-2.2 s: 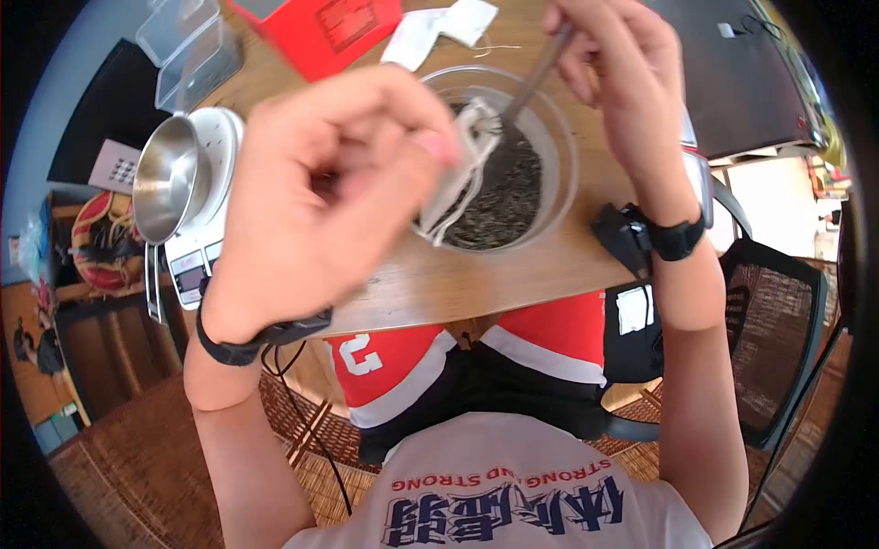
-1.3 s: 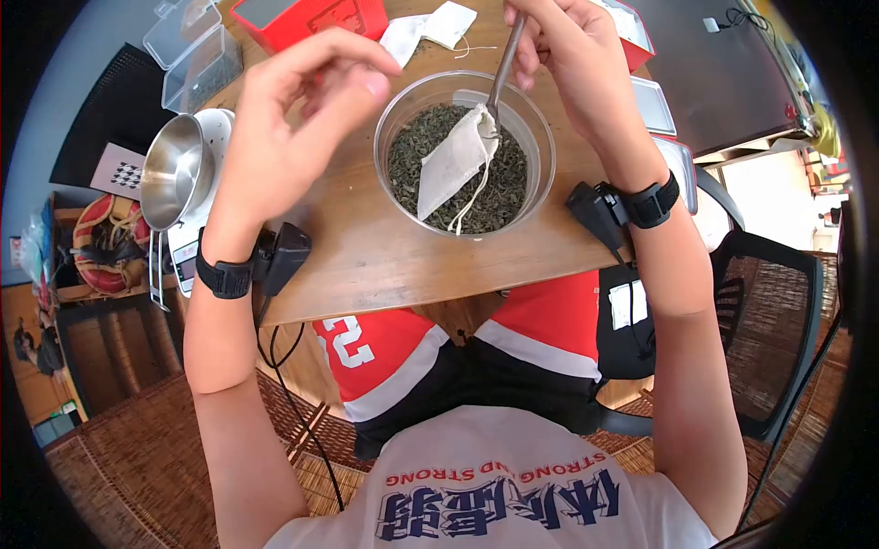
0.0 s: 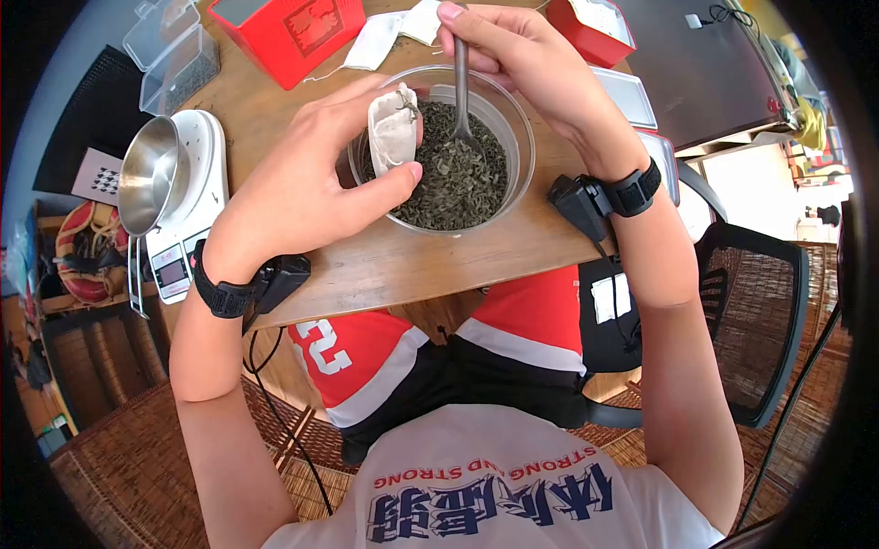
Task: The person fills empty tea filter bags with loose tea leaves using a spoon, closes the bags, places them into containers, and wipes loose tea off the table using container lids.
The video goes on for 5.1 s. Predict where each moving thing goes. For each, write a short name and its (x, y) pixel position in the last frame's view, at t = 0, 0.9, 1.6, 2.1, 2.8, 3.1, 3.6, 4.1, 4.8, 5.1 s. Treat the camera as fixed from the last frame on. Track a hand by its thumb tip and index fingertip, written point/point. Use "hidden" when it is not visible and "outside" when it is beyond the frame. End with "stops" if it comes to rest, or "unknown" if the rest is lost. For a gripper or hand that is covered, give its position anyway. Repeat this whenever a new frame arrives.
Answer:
translucent gray plastic spoon: (461, 107) (497, 23) (492, 24) (498, 25) (509, 37) (536, 38) (502, 40) (505, 54) (512, 45) (463, 83)
white drawstring tea filter bag: (393, 133) (404, 136) (407, 141) (409, 136) (410, 139) (411, 134) (403, 134) stops
left hand: (415, 169)/(402, 139) (421, 186)/(416, 114) (423, 183)/(412, 130) (422, 180)/(411, 130) (425, 185)/(420, 103) (419, 179)/(424, 99) (422, 179)/(414, 128) (428, 180)/(422, 105) (424, 179)/(413, 127) (420, 173)/(410, 129)
right hand: (446, 17)/(446, 61) outside outside outside (702, 4)/outside outside outside outside outside outside/(461, 33)

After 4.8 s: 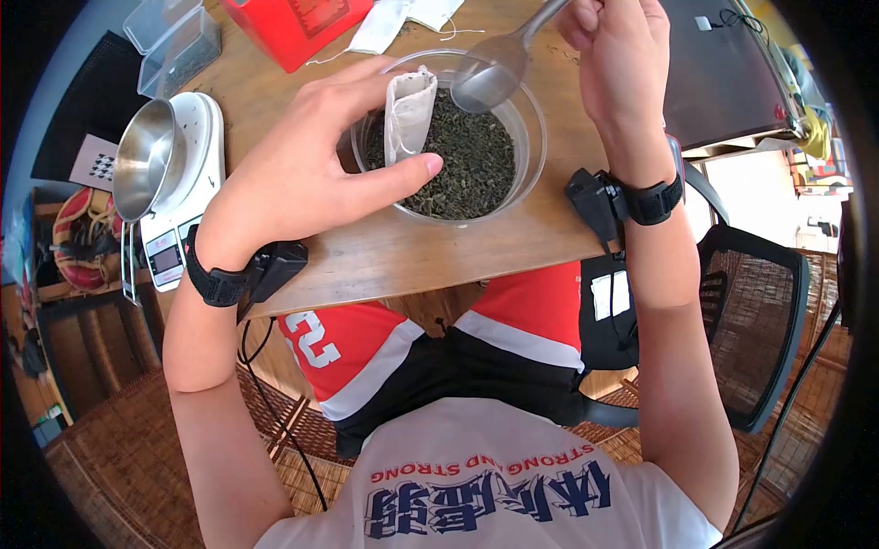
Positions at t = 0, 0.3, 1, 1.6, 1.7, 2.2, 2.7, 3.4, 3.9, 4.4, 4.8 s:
translucent gray plastic spoon: (526, 32) (475, 67) (519, 36) (507, 14) (509, 15) (512, 15) (543, 7) (405, 132) stops
white drawstring tea filter bag: (408, 117) (407, 114) (405, 121) (423, 117) (424, 118) (418, 119) (403, 99) (414, 101) (428, 86) (414, 105) (414, 107)
left hand: (429, 166)/(420, 111) (426, 158)/(416, 113) (414, 147)/(423, 104) (429, 150)/(420, 94) (428, 152)/(422, 86) (418, 145)/(424, 85) (395, 88)/(414, 88) (389, 81)/(406, 71) (380, 65)/(390, 56) (386, 68)/(399, 68) (380, 70)/(396, 71)
right hand: outside outside/(474, 16) outside outside outside outside outside (440, 104)/(395, 42) (448, 75)/(451, 48) (438, 92)/(471, 66) (436, 93)/(451, 65)

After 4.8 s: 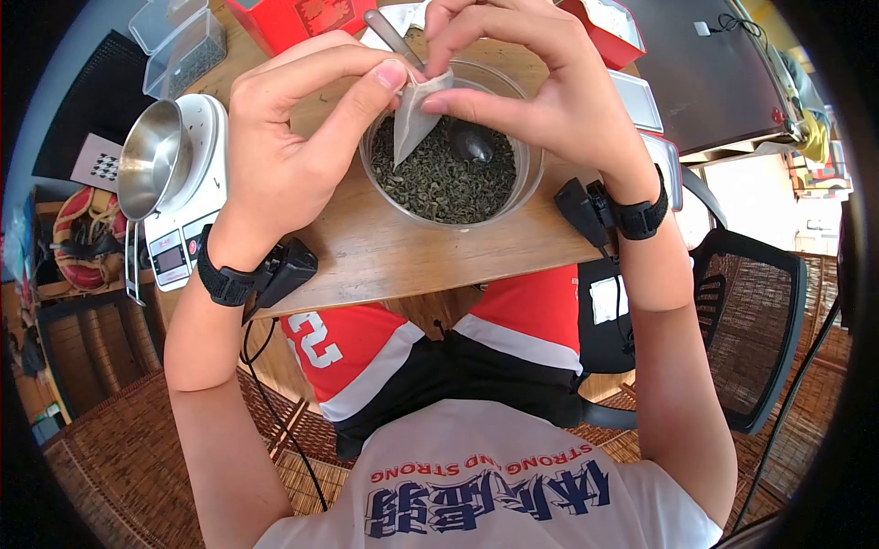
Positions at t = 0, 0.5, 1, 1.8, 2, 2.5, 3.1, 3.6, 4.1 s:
white drawstring tea filter bag: (419, 113) (425, 110) (419, 110) (426, 122) (417, 127) (447, 115) outside hidden hidden
left hand: (387, 76)/(402, 78) (377, 74)/(386, 78) (381, 74)/(396, 76) (387, 78)/(414, 69) (382, 73)/(412, 60) (357, 62)/(384, 32) (254, 29)/(292, 11) (261, 25)/(304, 25) (251, 18)/(309, 19)
right hand: (441, 100)/(455, 72) (447, 104)/(462, 79) (451, 85)/(438, 51) (443, 143)/(437, 104) (446, 123)/(443, 86) (447, 102)/(435, 82) outside unknown

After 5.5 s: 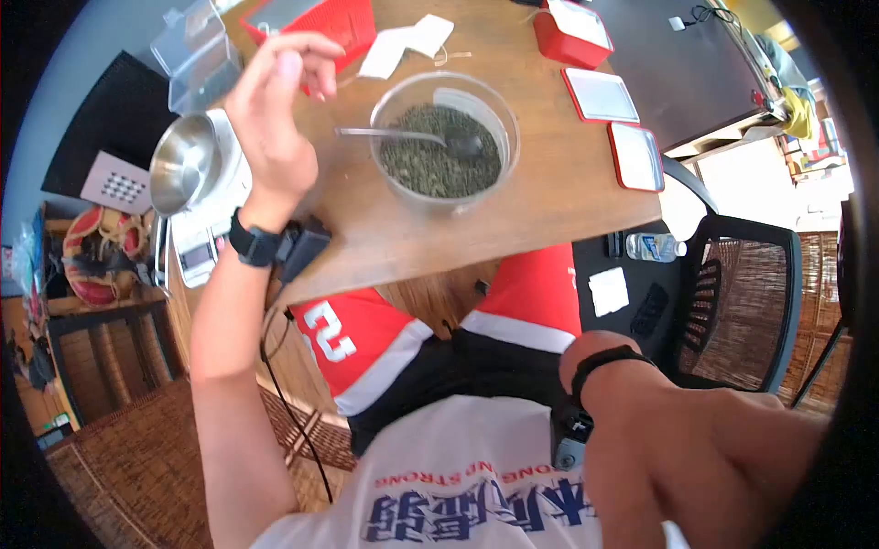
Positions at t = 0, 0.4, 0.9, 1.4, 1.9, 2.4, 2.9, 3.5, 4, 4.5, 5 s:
left hand: (286, 50)/(332, 46) (279, 53)/(328, 42) (277, 56)/(326, 41) (272, 56)/(323, 41) (273, 58)/(324, 39) (274, 56)/(324, 42) (265, 63)/(318, 46) (272, 58)/(325, 44) (283, 57)/(329, 53) (287, 59)/(332, 58) (297, 66)/(340, 66)

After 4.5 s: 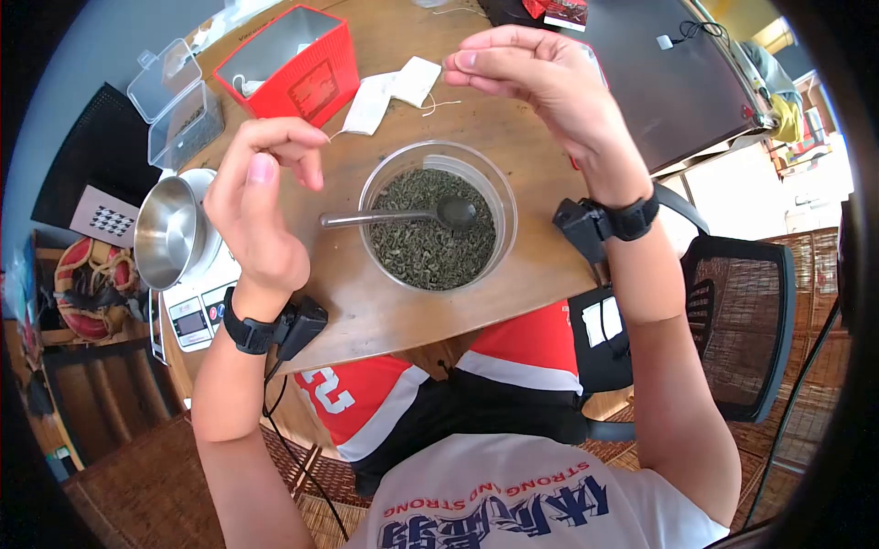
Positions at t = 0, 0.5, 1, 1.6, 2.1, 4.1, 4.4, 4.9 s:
left hand: (259, 153)/(310, 138) (271, 157)/(320, 144) (277, 158)/(325, 144) (277, 157)/(327, 146) unknown
right hand: (473, 56)/(460, 57) (449, 78)/(437, 79) (448, 83)/(436, 80) (444, 86)/(434, 79) (444, 97)/(436, 71) (436, 101)/(420, 77) (442, 93)/(431, 74) (427, 127)/(413, 109)

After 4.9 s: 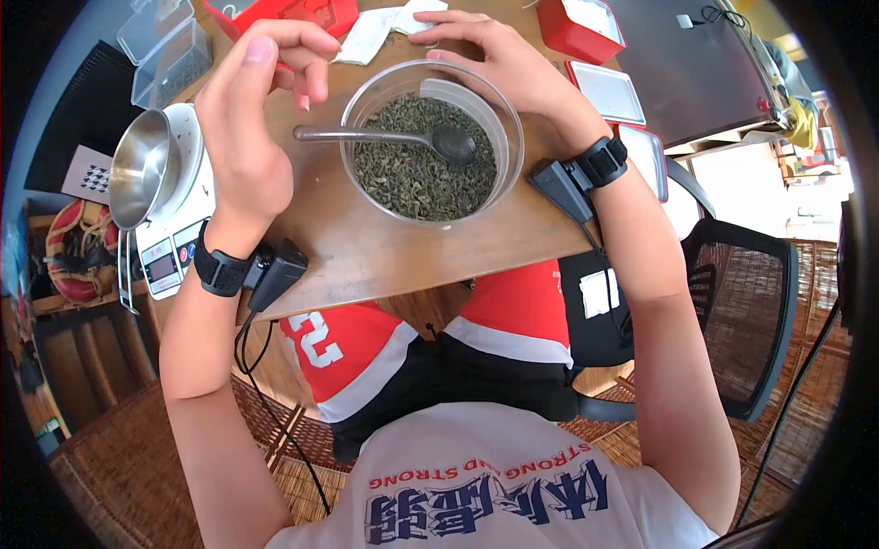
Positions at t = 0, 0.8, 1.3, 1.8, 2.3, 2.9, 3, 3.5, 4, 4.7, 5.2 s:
translucent gray plastic spoon: (390, 136) (390, 136) (390, 136) (390, 136) (390, 136) (390, 136) (390, 136) (390, 136) (379, 127) (399, 157) (431, 76)
white drawstring tea filter bag: (418, 16) (386, 24) (347, 42) (330, 52) (359, 64) (364, 72) (362, 70) (361, 70) (279, 34) (291, 28) (289, 29)
left hand: (258, 41)/(327, 48) (373, 73)/(375, 20) (359, 75)/(319, 17) (353, 74)/(303, 12) (362, 84)/(334, 21) (362, 95)/(346, 27) (367, 94)/(350, 27) (368, 78)/(355, 26) (290, 34)/(250, 8) (310, 42)/(258, 37) (297, 42)/(241, 36)
right hand: (433, 56)/(419, 38) (468, 18)/outside (447, 82)/(386, 9) (457, 86)/(393, 5) (455, 70)/(420, 16) (439, 100)/(411, 42) (435, 101)/(408, 39) (438, 70)/(434, 42) (424, 128)/(408, 125) (425, 125)/(433, 115) (431, 94)/(444, 77)

